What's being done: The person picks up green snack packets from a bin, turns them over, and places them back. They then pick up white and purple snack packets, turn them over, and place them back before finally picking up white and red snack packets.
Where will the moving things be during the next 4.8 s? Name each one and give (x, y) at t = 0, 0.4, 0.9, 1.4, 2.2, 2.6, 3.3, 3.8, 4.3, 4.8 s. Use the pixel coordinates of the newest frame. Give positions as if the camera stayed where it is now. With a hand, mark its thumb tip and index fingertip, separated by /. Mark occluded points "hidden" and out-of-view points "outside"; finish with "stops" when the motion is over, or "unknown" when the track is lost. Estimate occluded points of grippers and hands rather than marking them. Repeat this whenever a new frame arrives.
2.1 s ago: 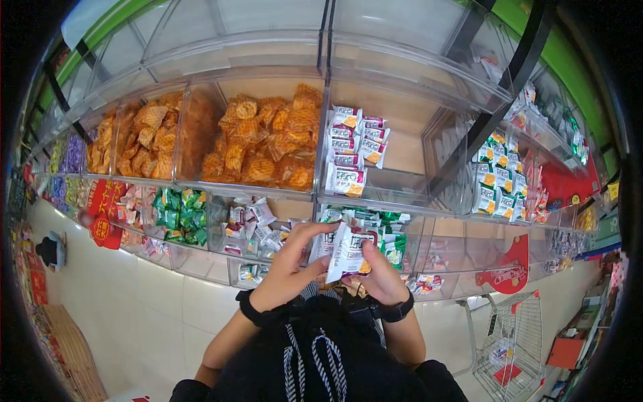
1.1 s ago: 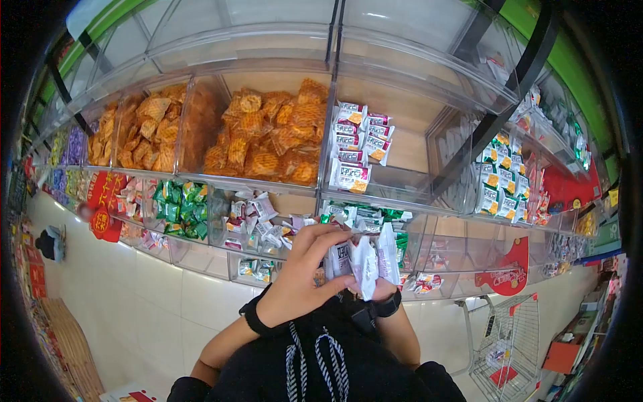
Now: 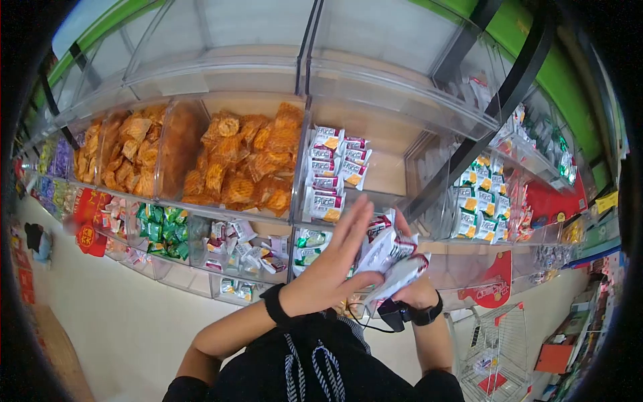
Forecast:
first bunch of white and purple snack packets: (389, 255) (393, 179) (366, 197) (363, 197) (357, 200) stops
left hand: (383, 284)/(364, 201) (382, 183)/(368, 154) (365, 188)/(365, 171) (363, 208)/(362, 195) (232, 295)/(237, 280) (214, 285)/(218, 277) (247, 246)/(246, 241) (249, 246)/(247, 239) (240, 237)/(238, 229) (227, 238)/(228, 217)
right hand: (393, 301)/(395, 211) (401, 192)/(394, 162) (364, 219)/(370, 186) (362, 205)/(360, 185) (360, 202)/(365, 165) (354, 202)/(376, 204) (253, 261)/(259, 242) (265, 262)/(270, 244) (267, 256)/(272, 239) (261, 250)/(274, 233)

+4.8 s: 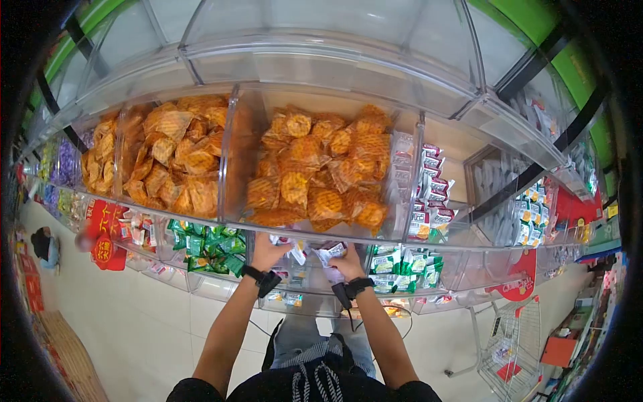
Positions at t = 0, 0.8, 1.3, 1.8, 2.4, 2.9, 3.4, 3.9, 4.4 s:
second bunch of white and purple snack packets: (331, 254) (337, 269) (338, 297) (372, 317) (407, 308) (436, 314) (439, 317) (445, 317) (448, 321)
left hand: (288, 249)/(288, 226) (309, 273)/(286, 243) (312, 287)/(328, 265) (335, 295)/(323, 250) (398, 301)/(395, 274) (427, 296)/(422, 277) (429, 293)/(421, 280) (434, 293)/(427, 282) (457, 336)/(457, 302)
right hand: (328, 260)/(339, 241) (343, 268)/(342, 253) (339, 310)/(350, 270) (369, 328)/(389, 290) (401, 336)/(424, 288) (418, 351)/(456, 297) (421, 353)/(457, 302) (431, 350)/(463, 306) (431, 342)/(461, 306)

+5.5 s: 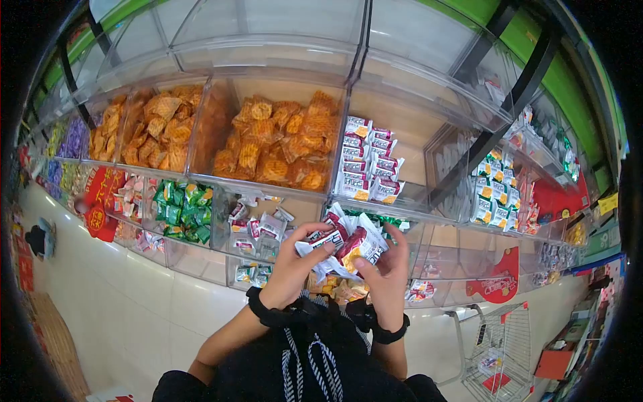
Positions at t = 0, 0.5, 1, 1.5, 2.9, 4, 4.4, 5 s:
second bunch of white and purple snack packets: (345, 244) (336, 266) (298, 248) (279, 264) (352, 236) (412, 192) (411, 147) (406, 155)
left hand: (332, 248)/(332, 230) (332, 234)/(341, 236) (285, 234)/(294, 236) (261, 250)/(272, 254) (324, 213)/(343, 216) (355, 246)/(331, 175) (311, 208)/(296, 170) (309, 210)/(299, 177)
right hand: (355, 261)/(394, 225) (355, 286)/(352, 234) (387, 245)/(388, 243) (363, 298)/(364, 296) (356, 260)/(370, 243) (415, 219)/(429, 162) (414, 163)/(415, 126) (407, 169)/(416, 139)

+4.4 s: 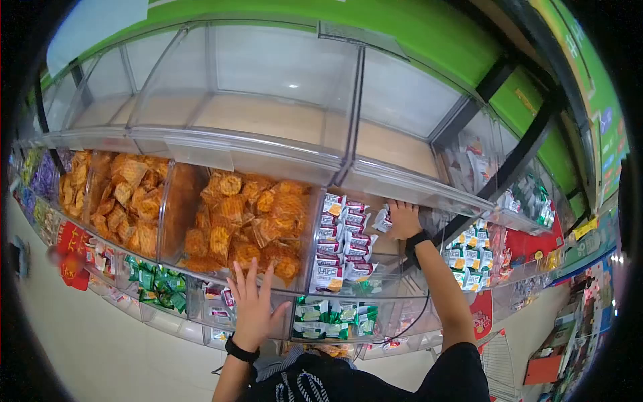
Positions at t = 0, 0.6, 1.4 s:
second bunch of white and purple snack packets: (385, 219) (380, 225) (378, 231)
left hand: (287, 304)/(271, 269) (285, 301)/(274, 271) (212, 310)/(204, 295)
right hand: (388, 236)/(390, 198) (380, 239)/(390, 209) (389, 237)/(394, 218)

